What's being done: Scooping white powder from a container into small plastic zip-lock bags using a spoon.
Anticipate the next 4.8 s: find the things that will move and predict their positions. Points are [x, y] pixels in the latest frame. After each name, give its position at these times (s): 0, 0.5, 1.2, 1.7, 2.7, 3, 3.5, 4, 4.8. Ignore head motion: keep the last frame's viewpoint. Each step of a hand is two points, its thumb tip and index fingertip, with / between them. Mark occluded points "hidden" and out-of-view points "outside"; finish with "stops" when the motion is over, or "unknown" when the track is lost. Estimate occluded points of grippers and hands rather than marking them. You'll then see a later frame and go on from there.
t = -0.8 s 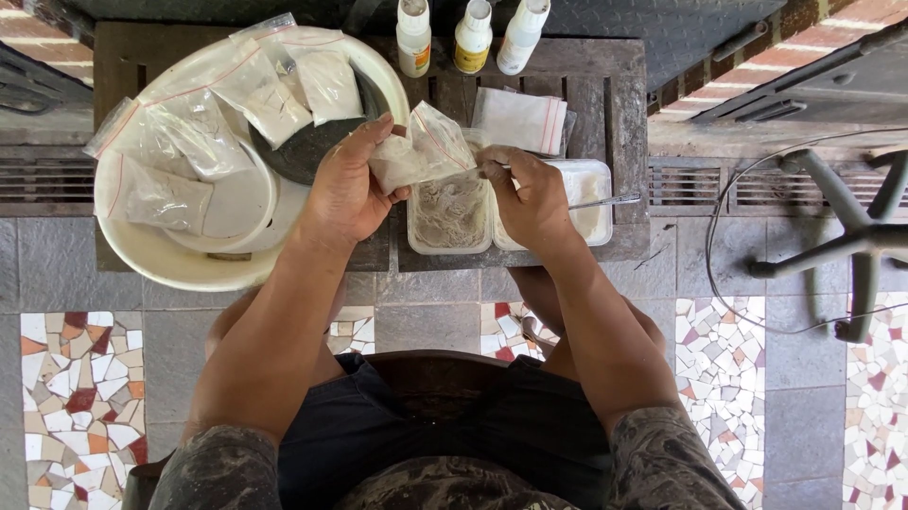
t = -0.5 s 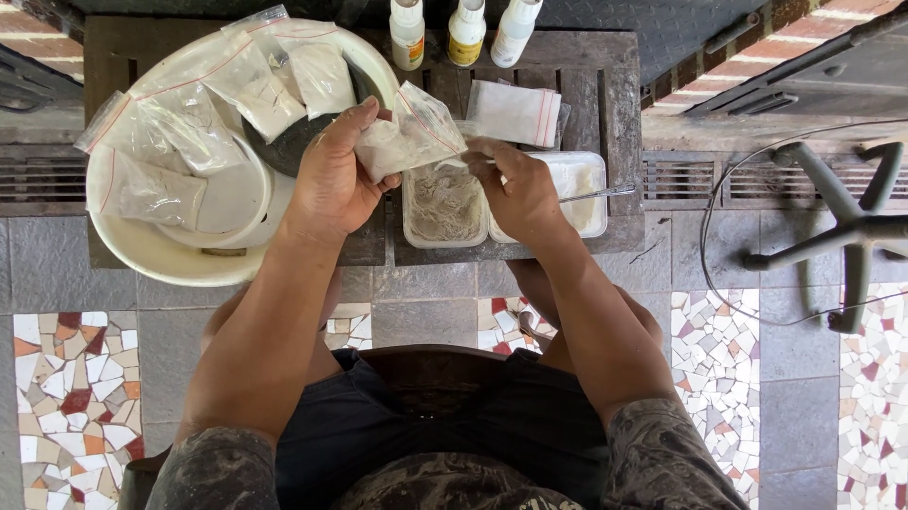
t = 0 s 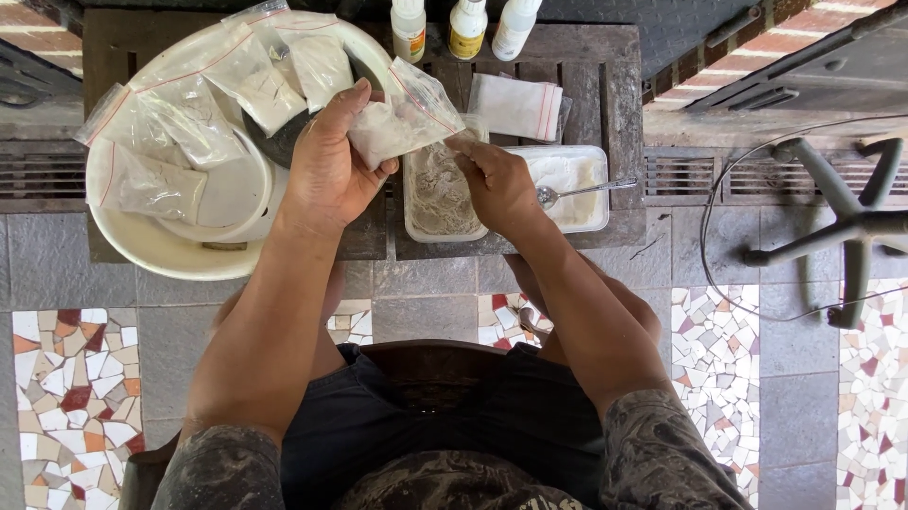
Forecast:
small powder-coated spoon: [453, 152] [456, 143] [469, 141] [469, 142] [472, 149] stops
right hand: [463, 158]/[451, 141] [472, 152]/[459, 134] [483, 149]/[477, 140] [484, 149]/[477, 141] [488, 146]/[485, 139] [484, 149]/[480, 141] stops

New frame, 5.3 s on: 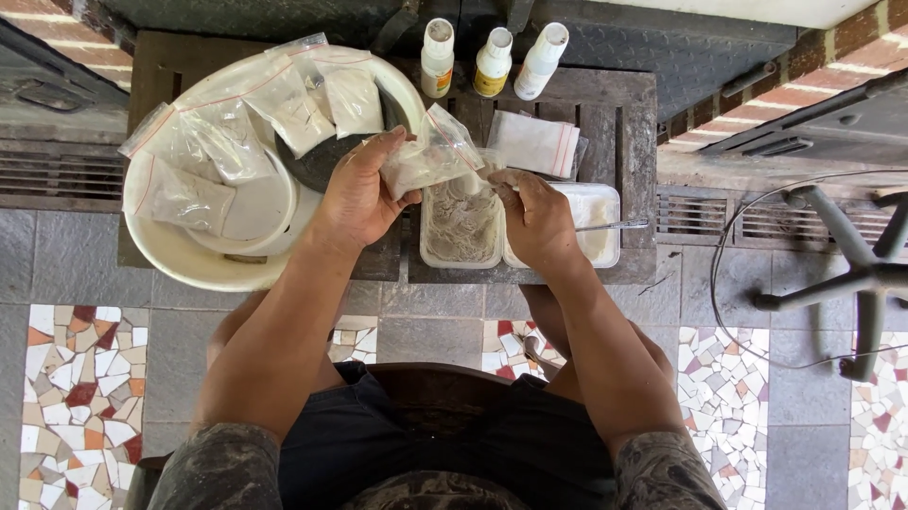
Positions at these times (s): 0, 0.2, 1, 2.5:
right hand: [497, 185]/[494, 177] [500, 183]/[497, 175] [514, 176]/[508, 170] [507, 184]/[498, 176]

